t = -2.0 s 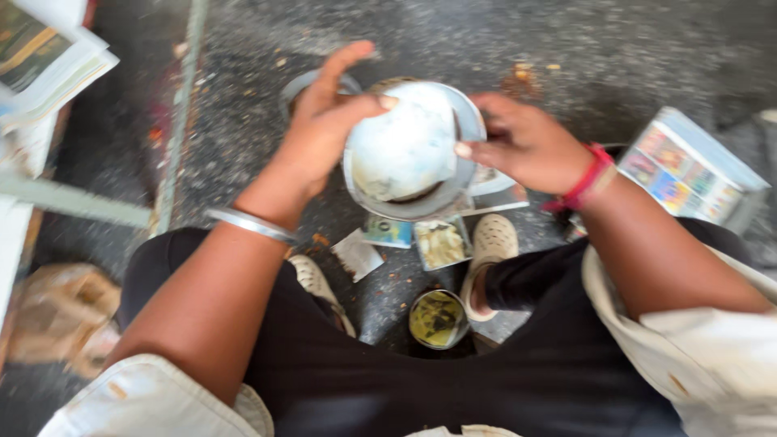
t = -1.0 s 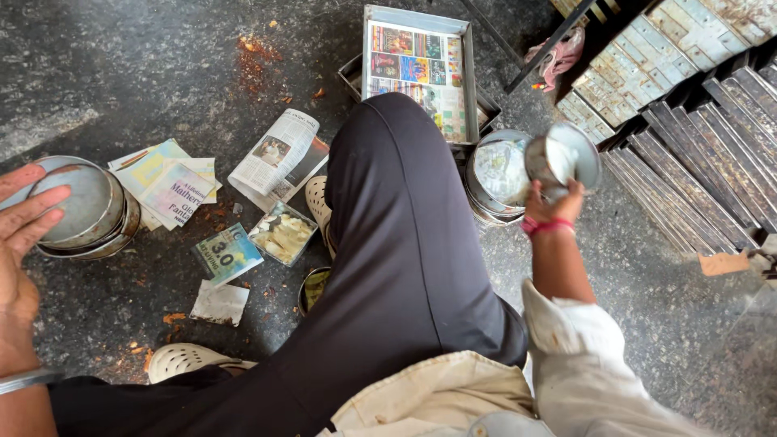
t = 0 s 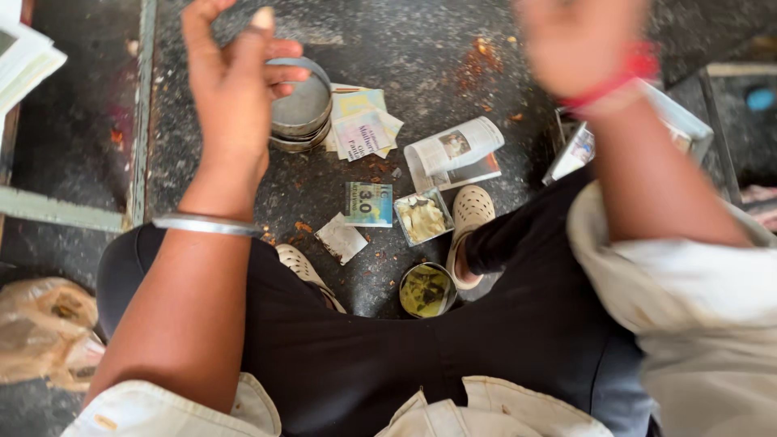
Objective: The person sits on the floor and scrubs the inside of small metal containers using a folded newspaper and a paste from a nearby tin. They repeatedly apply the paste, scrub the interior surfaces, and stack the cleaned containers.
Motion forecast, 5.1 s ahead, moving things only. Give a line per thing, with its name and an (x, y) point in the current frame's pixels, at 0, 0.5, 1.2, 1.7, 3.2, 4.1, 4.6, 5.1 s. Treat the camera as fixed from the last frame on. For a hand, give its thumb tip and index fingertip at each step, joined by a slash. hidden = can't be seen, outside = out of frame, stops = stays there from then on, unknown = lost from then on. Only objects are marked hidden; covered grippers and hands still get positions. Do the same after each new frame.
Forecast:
square tub of pale paste: (424, 217) (414, 217) (420, 216) (418, 218) (411, 221) (403, 220) (413, 222) (411, 221)
left hand: (255, 30)/(230, 3) (354, 124)/(344, 79) (378, 150)/(370, 113) (374, 150)/(368, 116) (374, 151)/(364, 117) (370, 156)/(360, 129) (373, 152)/(362, 128) (375, 149)/(362, 128)
right hand: outside/(543, 11) (399, 226)/(419, 219) (393, 214)/(416, 202) (399, 214)/(406, 217) (401, 201)/(405, 209) (416, 195)/(418, 206) (406, 198)/(411, 212) (407, 196)/(415, 208)

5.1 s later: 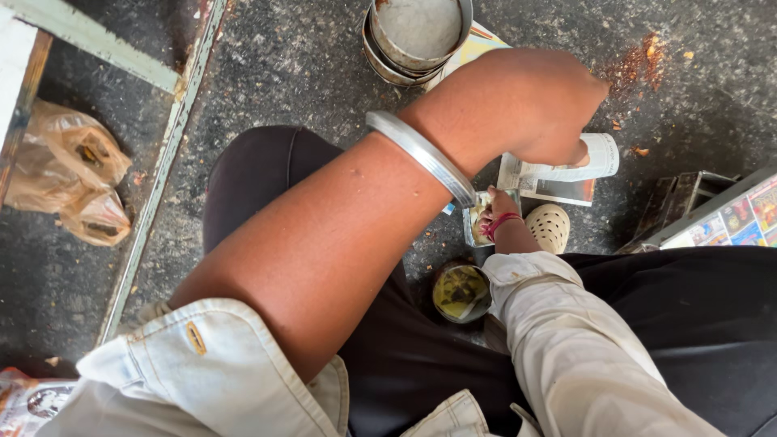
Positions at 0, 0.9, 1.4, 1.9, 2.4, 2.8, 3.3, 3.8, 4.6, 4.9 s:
square tub of pale paste: (488, 217) (453, 222) (473, 223) (469, 222) (464, 226) (457, 239) (458, 236) (448, 245) (462, 223) (462, 223)
left hand: (569, 154)/(560, 118) (550, 161)/(542, 126) (549, 144)/(537, 110) (552, 146)/(540, 110) (577, 156)/(570, 122) (588, 169)/(581, 137) (576, 171)/(564, 141) (584, 168)/(573, 133) (562, 154)/(547, 123) (530, 152)/(523, 118)
right hand: (490, 186)/(493, 202) (466, 218)/(492, 200) (455, 236)/(464, 228) (465, 217)/(475, 227) (489, 208)/(490, 224) (461, 259)/(474, 217) (456, 266)/(473, 231) (477, 261)/(472, 237) (429, 210)/(430, 199) (444, 203)/(453, 203)

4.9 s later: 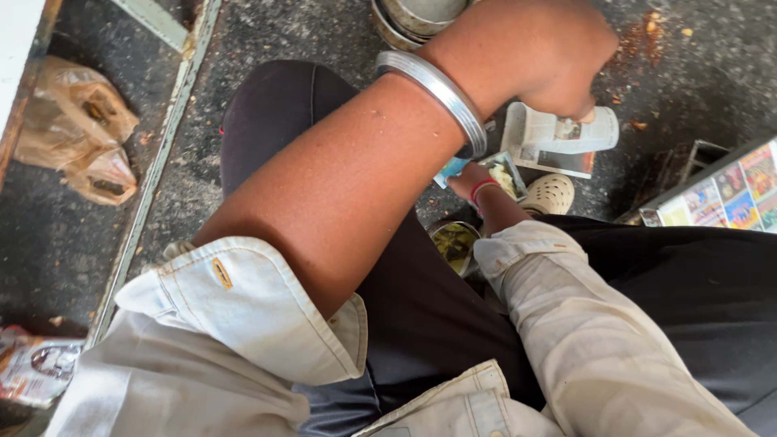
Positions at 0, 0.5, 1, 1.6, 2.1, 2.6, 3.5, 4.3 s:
square tub of pale paste: (503, 177) (473, 222) (476, 215) (474, 212) (473, 209) (476, 205) hidden (523, 149)
left hand: (572, 102)/(565, 67) (633, 113)/(631, 76) (626, 116)/(621, 82) (610, 117)/(606, 86) (611, 116)/(608, 88) (604, 117)/(599, 90) (651, 98)/(645, 74) (544, 53)/outside
right hand: (451, 177)/(460, 177) (493, 174)/(485, 181) (508, 157)/(498, 155) (507, 153)/(496, 162) (505, 155)/(490, 154) (508, 154)/(509, 164) (525, 153)/(522, 167) (524, 124)/(510, 129)

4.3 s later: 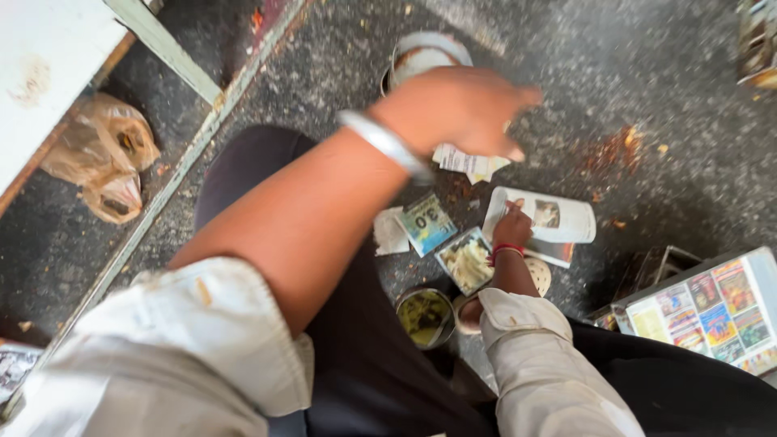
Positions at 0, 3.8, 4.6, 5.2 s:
large rusty round metal tin: (430, 58) (450, 103) (525, 156) (567, 160)
flat square metal scraper: (391, 231) (405, 203) (671, 193) (658, 131)
left hand: (515, 159)/(537, 89) (464, 35)/(455, 35) (508, 180)/(493, 133) (564, 186)/(564, 123)
right hand: (519, 201)/(507, 203) (419, 197)/(422, 199) (648, 191)/(648, 170) (643, 144)/(645, 119)

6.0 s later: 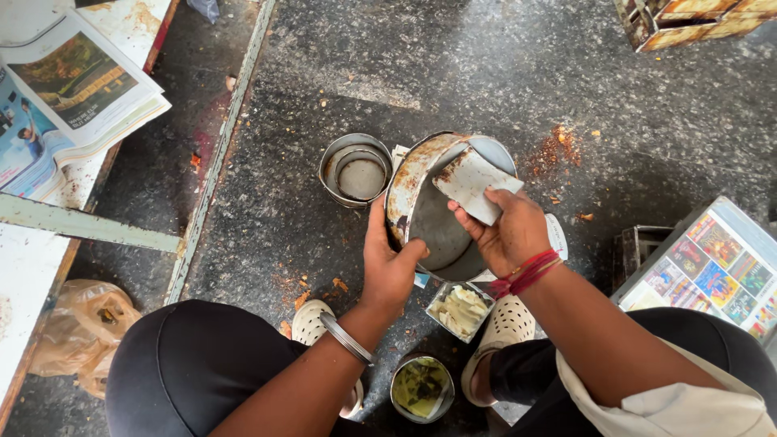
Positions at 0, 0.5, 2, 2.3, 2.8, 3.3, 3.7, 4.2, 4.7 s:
large rusty round metal tin: (449, 206) (454, 210) (459, 237) (439, 207) (459, 216) (467, 219) (471, 223) (466, 224) (477, 227)
flat square metal scraper: (477, 185) (482, 186) (450, 213) (462, 209) (441, 207) (453, 205) (456, 202) (464, 199) (455, 206)
left hand: (422, 245)/(400, 186) (422, 246)/(407, 190) (420, 246)/(420, 175) (408, 227)/(378, 157) (420, 241)/(401, 174) (429, 248)/(415, 178) (426, 247)/(413, 179) (430, 247)/(417, 180) (425, 241)/(418, 181)
right hand: (495, 187)/(480, 182) (498, 182)/(494, 171) (456, 202)/(469, 173) (467, 188)/(477, 172) (449, 195)/(455, 178) (463, 190)/(479, 168) (472, 186)/(482, 169) (479, 182)/(479, 175) (467, 184)/(476, 173)

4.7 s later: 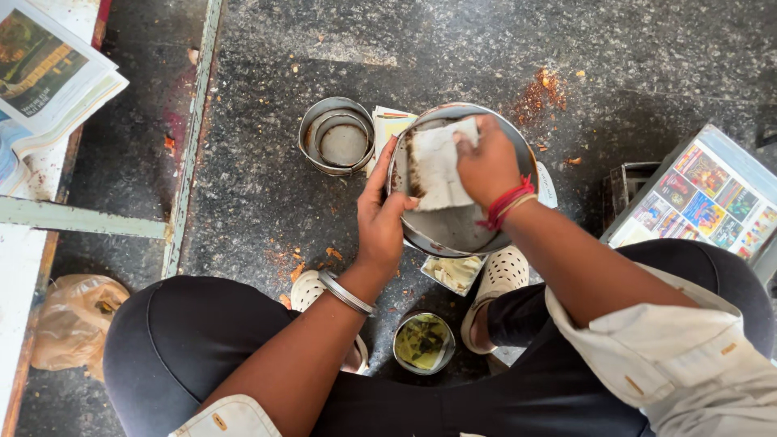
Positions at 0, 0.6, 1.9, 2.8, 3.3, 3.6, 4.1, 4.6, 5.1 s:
large rusty round metal tin: (463, 181) (468, 190) (464, 220) (463, 206) (462, 196) (466, 200) (467, 226) (429, 232) (407, 215)
flat square metal scraper: (442, 165) (437, 180) (429, 211) (426, 209) (432, 188) (432, 194) (421, 232) (418, 209) (415, 185)
left hand: (411, 201)/(398, 139) (405, 171)/(403, 137) (409, 175)/(426, 151) (409, 160)/(423, 141) (402, 162)/(416, 140) (410, 161)/(421, 141) (435, 177)/(449, 156) (433, 185)/(441, 165) (389, 166)/(399, 143)
right hand: (452, 140)/(461, 128) (436, 164)/(457, 132) (415, 200)/(432, 169) (421, 194)/(441, 172) (429, 171)/(449, 153) (431, 181)/(449, 163) (413, 215)/(431, 204) (404, 243)/(396, 238) (441, 209)/(411, 213)

